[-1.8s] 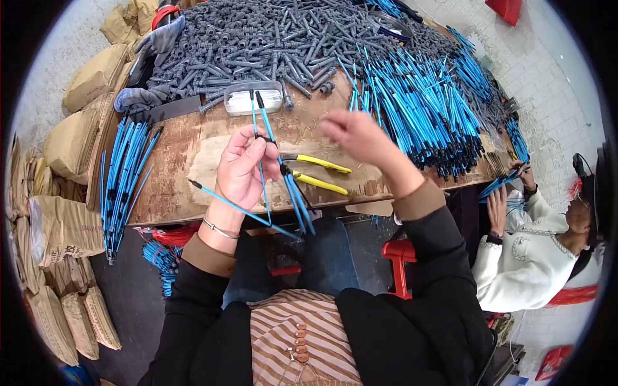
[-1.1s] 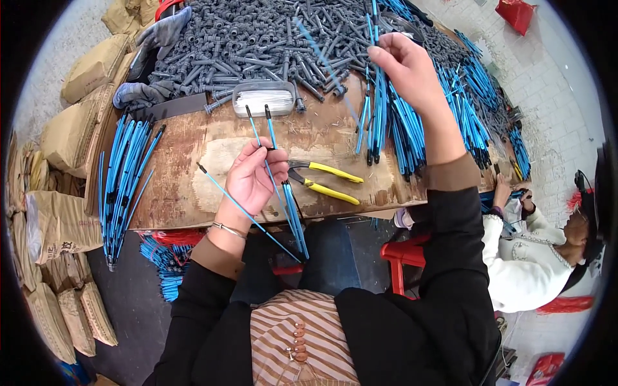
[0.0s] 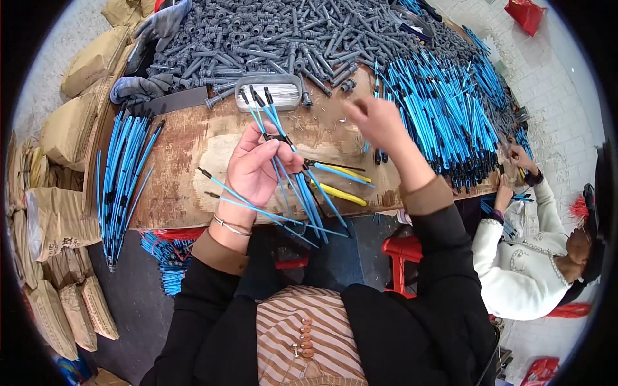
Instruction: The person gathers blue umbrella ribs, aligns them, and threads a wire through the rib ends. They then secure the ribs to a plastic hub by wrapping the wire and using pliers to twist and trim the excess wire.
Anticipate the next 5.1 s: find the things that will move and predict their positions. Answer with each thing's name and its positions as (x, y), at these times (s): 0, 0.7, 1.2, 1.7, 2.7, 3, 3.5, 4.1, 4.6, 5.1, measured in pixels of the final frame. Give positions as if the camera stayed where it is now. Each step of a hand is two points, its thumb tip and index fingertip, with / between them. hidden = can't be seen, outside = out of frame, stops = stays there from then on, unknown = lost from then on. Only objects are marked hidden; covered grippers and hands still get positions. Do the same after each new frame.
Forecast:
bundle of blue umbrella ribs: (293, 172) (283, 196) (289, 195) (291, 188) (296, 201) (287, 204) (288, 203) (286, 196) stops
left hand: (273, 140)/(276, 128) (264, 163)/(275, 154) (266, 157)/(278, 148) (272, 162)/(284, 151) (277, 175)/(289, 161) (268, 176)/(278, 157) (264, 166)/(274, 150) (262, 163)/(271, 150) (263, 160)/(273, 147) (259, 159)/(269, 145)
right hand: (348, 110)/(360, 115) (418, 74)/(409, 55) (356, 116)/(362, 119) (376, 66)/(380, 69) (420, 98)/(422, 98) (411, 88)/(415, 85) (374, 61)/(365, 53) (389, 58)/(395, 54) (401, 17)/(402, 14) (326, 193)/(327, 194)

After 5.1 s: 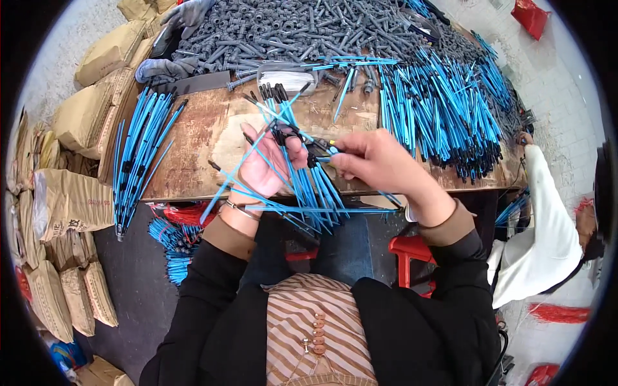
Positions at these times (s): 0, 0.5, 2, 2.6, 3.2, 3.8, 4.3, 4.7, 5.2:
bundle of blue umbrella ribs: (299, 166) (290, 160) (317, 203) (289, 285) (253, 281) (276, 194) (277, 196) (289, 214) (290, 203)
left hand: (275, 132)/(285, 120) (265, 146)/(273, 129) (330, 188)/(325, 166) (277, 286)/(284, 263) (229, 286)/(246, 284) (273, 188)/(278, 175) (265, 181)/(269, 169) (289, 213)/(291, 198) (299, 203)/(299, 185)
right hand: (336, 162)/(337, 165) (358, 67)/(353, 55) (350, 201)/(342, 189) (371, 213)/(366, 204) (379, 91)/(383, 91) (403, 53)/(410, 54) (321, 204)/(316, 200) (311, 226)/(309, 216) (338, 176)/(336, 151)

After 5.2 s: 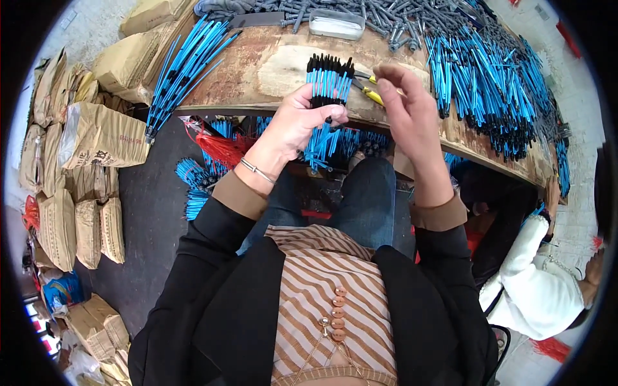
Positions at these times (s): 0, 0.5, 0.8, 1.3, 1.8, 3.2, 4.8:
bundle of blue umbrella ribs: (326, 111) (317, 115) (316, 110) (313, 106) (308, 122) (310, 116) (313, 117)
yellow-handled pliers: (371, 88) (371, 84) (386, 82) (387, 79) stops
left hand: (335, 112)/(338, 95) (325, 112)/(328, 103) (322, 107)/(327, 100) (320, 106)/(326, 100) (319, 126)/(324, 114) (321, 119)/(325, 105) (321, 117)/(327, 104)
right hand: (376, 87)/(376, 67) (369, 92)/(370, 68) (391, 87)/(389, 72) (317, 63)/(319, 59) (333, 20)/(334, 20) (282, 210)/(282, 211) (360, 81)/(347, 70)

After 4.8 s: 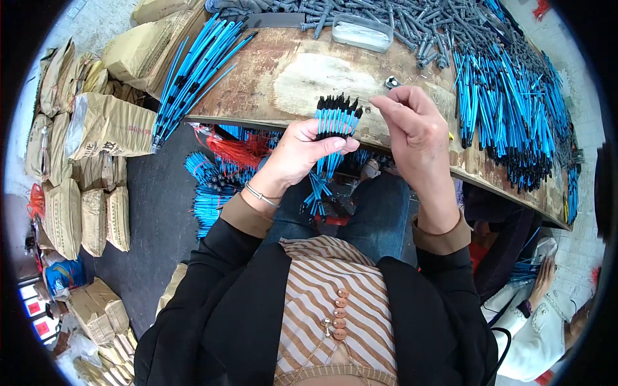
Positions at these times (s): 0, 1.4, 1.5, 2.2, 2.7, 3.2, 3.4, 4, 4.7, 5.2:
thin metal wire: (364, 102) (348, 93) (348, 93) (350, 96) (345, 94) (346, 97) (345, 98) (339, 144) (339, 141) (337, 138)
left hand: (341, 145)/(348, 130) (338, 143)/(346, 128) (338, 143)/(346, 128) (342, 146)/(351, 130) (341, 145)/(351, 131) (343, 147)/(353, 131) (343, 148)/(353, 133) (344, 156)/(354, 145) stops
right hand: (388, 113)/(376, 100) (370, 106)/(360, 97) (369, 105)/(360, 97) (374, 104)/(363, 95) (377, 108)/(361, 94) (374, 107)/(363, 97) (376, 108)/(359, 93) (377, 25)/(376, 20) (368, 27)/(372, 29) (398, 121)/(388, 113)

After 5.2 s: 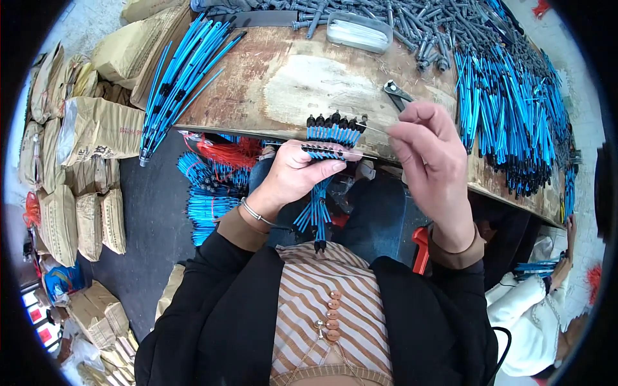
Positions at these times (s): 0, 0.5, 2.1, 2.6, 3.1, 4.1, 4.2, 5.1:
thin metal wire: (377, 129) (389, 128) hidden (379, 123) (372, 121) (362, 120) (362, 121) (342, 119)
right hand: (400, 139)/(390, 131) (410, 148)/(401, 136) unknown

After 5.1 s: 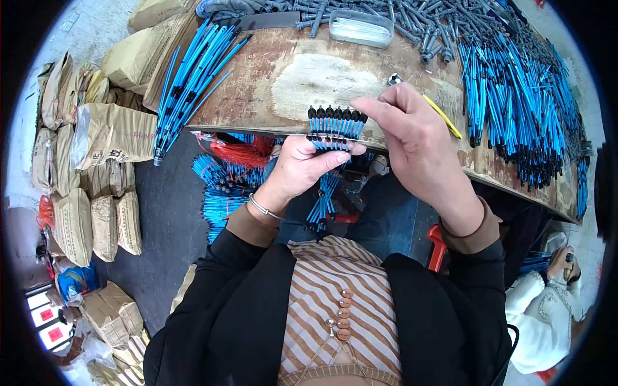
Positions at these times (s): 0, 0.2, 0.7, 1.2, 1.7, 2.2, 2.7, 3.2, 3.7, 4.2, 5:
bundle of blue umbrella ribs: (331, 147) (333, 148) (339, 155) (341, 159) (346, 162) (341, 149) (333, 106) (322, 206) (322, 183) (329, 186) (339, 187)
thin metal wire: (333, 139) (335, 140) (335, 146) (332, 149) (334, 158) (336, 137) (319, 193) (295, 268) (295, 257) (301, 256) (311, 254)
thin metal wire: (343, 110) (345, 112) (342, 120) (342, 126) (344, 131) (369, 114) (339, 166) (306, 220) (318, 222) (329, 222) (342, 216)
left hand: (345, 157)/(352, 147) (346, 159)/(357, 147) (348, 163)/(361, 152) (353, 167)/(363, 155) (356, 171)/(364, 160) (355, 161)/(361, 152) (327, 80)/(338, 61) (332, 211)/(343, 192) (322, 203)/(328, 197) (324, 212)/(331, 204) (338, 207)/(341, 197)
right hand: (384, 122)/(356, 105) (380, 123)/(356, 108) (372, 128)/(351, 113) (363, 133)/(350, 119) (361, 140)/(347, 125) (395, 125)/(388, 100) (383, 370)/(384, 385) (378, 383)/outside (381, 3)/(382, 4) (375, 20)/(374, 20) (405, 139)/(397, 131)

